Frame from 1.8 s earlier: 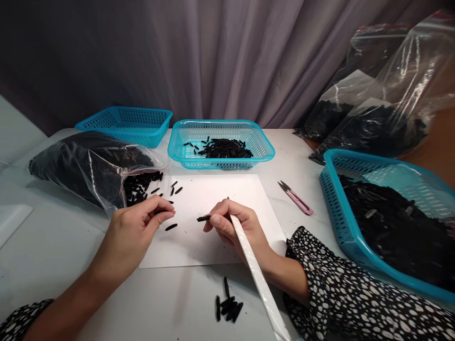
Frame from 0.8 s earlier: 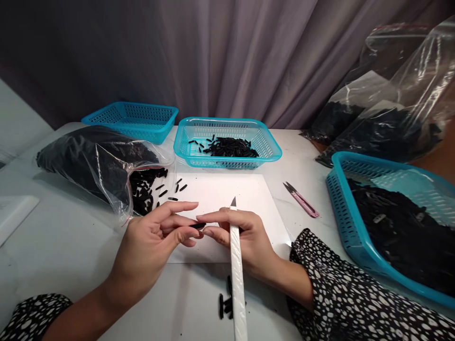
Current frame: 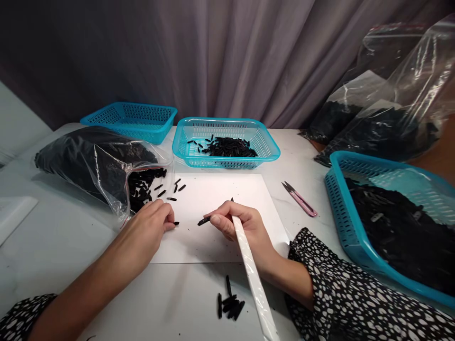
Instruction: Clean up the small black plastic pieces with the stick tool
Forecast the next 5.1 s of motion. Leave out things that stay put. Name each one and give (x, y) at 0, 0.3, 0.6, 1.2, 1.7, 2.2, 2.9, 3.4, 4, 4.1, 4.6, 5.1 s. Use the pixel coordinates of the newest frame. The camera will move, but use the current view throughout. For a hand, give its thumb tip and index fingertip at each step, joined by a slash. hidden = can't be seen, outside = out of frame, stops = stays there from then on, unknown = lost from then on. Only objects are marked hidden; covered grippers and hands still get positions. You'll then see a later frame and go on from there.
white stick tool with blade tip: (252, 272) (276, 232) (227, 265) (245, 270) (288, 220) (237, 272) (241, 269) (270, 250) (272, 270) (272, 270) (275, 272) (278, 265)
small black plastic piece: (175, 224) (193, 218) (195, 220) (201, 219) hidden hidden hidden hidden hidden hidden hidden hidden
small black plastic piece: hidden hidden hidden (163, 217) (173, 218) (193, 228) (199, 222) (202, 219) (203, 227) (202, 227) stops
left hand: (173, 218)/(170, 228) (189, 217)/(188, 223) (189, 221)/(186, 217) (161, 214)/(166, 220) (173, 207)/(174, 218) (198, 216)/(185, 221) (197, 216)/(193, 229) (190, 215)/(195, 215) (196, 229)/(199, 233) (195, 230)/(199, 239) (197, 232)/(198, 238) (197, 231)/(197, 234)
right hand: (207, 216)/(208, 224) (217, 208)/(218, 216) (201, 225)/(196, 216) (204, 219)/(208, 229) (222, 206)/(220, 217) (198, 225)/(193, 226) (201, 224)/(201, 230) (206, 214)/(215, 230) (205, 221)/(215, 238) (203, 222)/(213, 238) (204, 225)/(215, 240) (204, 224)/(219, 240)

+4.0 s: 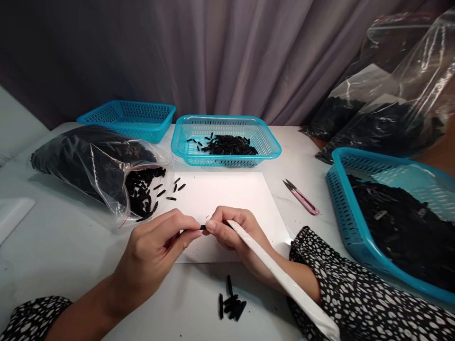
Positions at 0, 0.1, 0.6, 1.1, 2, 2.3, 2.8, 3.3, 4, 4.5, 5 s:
white stick tool with blade tip: (274, 271) (274, 272) (278, 273) (281, 267) (283, 269) (285, 255) (273, 212) (248, 266) (252, 268) (270, 258) (258, 298)
small black plastic piece: hidden hidden hidden hidden hidden hidden (192, 213) (198, 220) (197, 221) (199, 217) (213, 304)
small black plastic piece: (171, 198) (171, 198) (171, 198) (171, 198) (171, 198) (171, 198) hidden hidden hidden (171, 200) (186, 205)
left hand: (196, 229)/(199, 233) (195, 230)/(199, 240) (197, 232)/(198, 238) (197, 231)/(197, 235) (199, 231)/(198, 234) (193, 222)/(198, 221) (192, 214)/(192, 197) (194, 217)/(193, 200) (185, 215)/(192, 202) (169, 199)/(174, 203) (183, 206)/(189, 201)
right hand: (204, 221)/(216, 238) (203, 223)/(213, 238) (204, 226)/(215, 240) (204, 224)/(219, 240) (206, 224)/(221, 240) (208, 221)/(218, 237) (223, 209)/(221, 213) (202, 220)/(194, 216) (201, 219)/(199, 222) (205, 215)/(206, 228) (211, 298)/(208, 304)

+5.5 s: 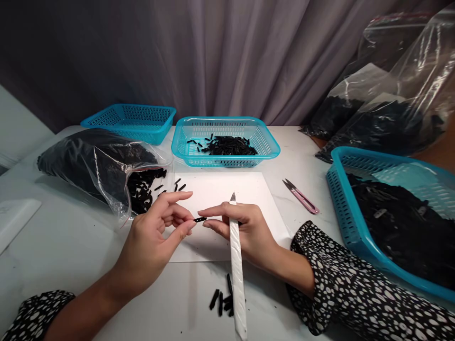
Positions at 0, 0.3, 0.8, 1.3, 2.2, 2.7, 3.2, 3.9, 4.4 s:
white stick tool with blade tip: (237, 265) (247, 267) (262, 275) (263, 269) (223, 146) (337, 303) (266, 293) (269, 297) (261, 322)
small black plastic piece: hidden hidden hidden hidden (190, 210) (190, 224) (194, 234) (195, 236) (199, 246)
left hand: (192, 219)/(191, 197) (183, 201)/(187, 188) (179, 190)/(183, 194) (184, 200)/(186, 211) (196, 208)/(197, 202) (191, 218)/(195, 213) (200, 224)/(200, 223) (200, 227)/(202, 226) (200, 234)/(196, 237)
right hand: (202, 223)/(197, 216) (205, 217)/(202, 220) (209, 224)/(206, 225) (210, 220)/(208, 222) (225, 126)/(225, 133) (233, 237)/(194, 210) (216, 258)/(210, 260) (213, 260)/(208, 264) (222, 250)/(200, 249)

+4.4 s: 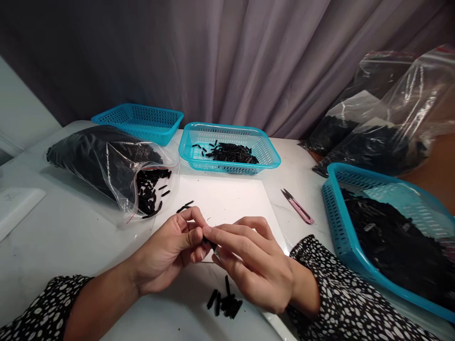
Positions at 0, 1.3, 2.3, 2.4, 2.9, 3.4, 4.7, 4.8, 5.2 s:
white stick tool with blade tip: (263, 311) (271, 286) (257, 294) (258, 288) (302, 265) (276, 279) (279, 265) (275, 264) (255, 241)
small black plastic piece: (207, 241) (204, 230) (210, 228) (211, 227) (203, 221) (204, 220) (221, 227) (222, 224) hidden
small black plastic piece: hidden hidden hidden hidden hidden hidden (193, 205) (192, 205) (206, 208)
left hand: (209, 229)/(202, 234) (209, 223)/(213, 216) (212, 226)/(211, 246) (215, 228)/(215, 248) (215, 220)/(217, 225) (215, 218)/(215, 229) (188, 203)/(191, 209) (192, 204)/(193, 207) (210, 210)/(202, 213)
right hand: (228, 246)/(208, 243) (226, 248)/(219, 253) (226, 237)/(218, 250) (227, 234)/(219, 246) (234, 224)/(243, 230) (243, 251)/(217, 234) (224, 212)/(223, 228) (223, 213)/(224, 227) (209, 199)/(207, 207)

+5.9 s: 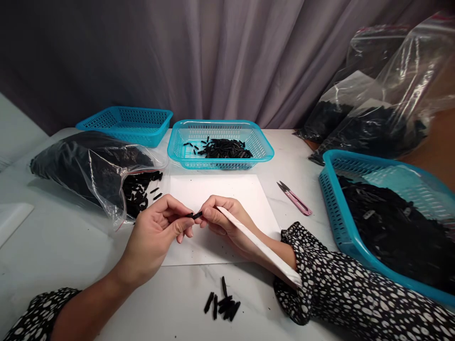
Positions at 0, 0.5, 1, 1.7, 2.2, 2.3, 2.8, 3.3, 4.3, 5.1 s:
white stick tool with blade tip: (256, 242) (261, 235) (263, 238) (270, 208) (257, 243) (257, 242) (262, 243) (271, 212) (265, 244) (263, 223)
small black plastic piece: hidden (189, 213) (189, 215) (194, 212) (197, 214) (197, 214) (199, 213) hidden hidden hidden
small black plastic piece: hidden hidden hidden hidden hidden hidden (179, 210) (191, 212) (194, 218) (204, 216)
left hand: (196, 215)/(187, 216) (202, 216)/(185, 221) (201, 217)/(184, 221) (193, 212)/(193, 211) (193, 215)/(193, 217) (194, 217)/(193, 219) (190, 209)/(191, 201) (196, 214)/(185, 214) (147, 198)/(158, 190) (156, 182)/(157, 189)
right hand: (201, 207)/(204, 218) (202, 209)/(203, 223) (202, 211)/(205, 221) (215, 198)/(217, 208) (201, 208)/(202, 218) (201, 208)/(205, 218) (202, 208)/(199, 208) (212, 196)/(212, 213) (198, 214)/(195, 214) (208, 208)/(208, 212)

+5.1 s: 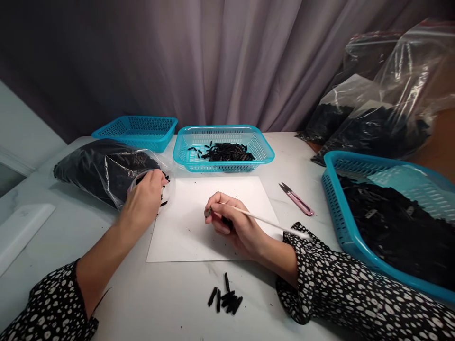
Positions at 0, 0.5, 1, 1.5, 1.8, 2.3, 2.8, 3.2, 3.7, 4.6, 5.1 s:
white stick tool with blade tip: (262, 220) (243, 235) (257, 232) (263, 236) (256, 287) (228, 262) (239, 257) (243, 256) (268, 235) (274, 237) (246, 277)
handful of black plastic pieces: hidden (194, 223) (187, 227) (186, 225) (176, 219) (183, 226) (180, 232) (180, 233) (180, 230) (178, 230) (177, 221)
small black plastic piece: hidden hidden (202, 208) (202, 212) (203, 289) (196, 284) stops
small black plastic piece: hidden hidden hidden hidden hidden (199, 217) (201, 210) (201, 210) (209, 202) (209, 207) (201, 277)
left hand: (163, 184)/(165, 190) (208, 200)/(208, 217) (203, 201)/(207, 219) (199, 201)/(201, 223) (189, 203)/(194, 200) (200, 205)/(201, 202) (201, 201)/(199, 218) (199, 202)/(196, 223) (202, 208)/(204, 217) (201, 205)/(194, 218) (195, 199)/(193, 202)
right hand: (211, 206)/(211, 211) (201, 202)/(203, 208) (206, 201)/(211, 214) (207, 204)/(213, 216) (202, 283)/(204, 285) (198, 220)/(201, 215) (206, 210)/(204, 212) (207, 208)/(202, 209) (211, 194)/(212, 204) (212, 199)/(208, 204) (200, 270)/(201, 275)

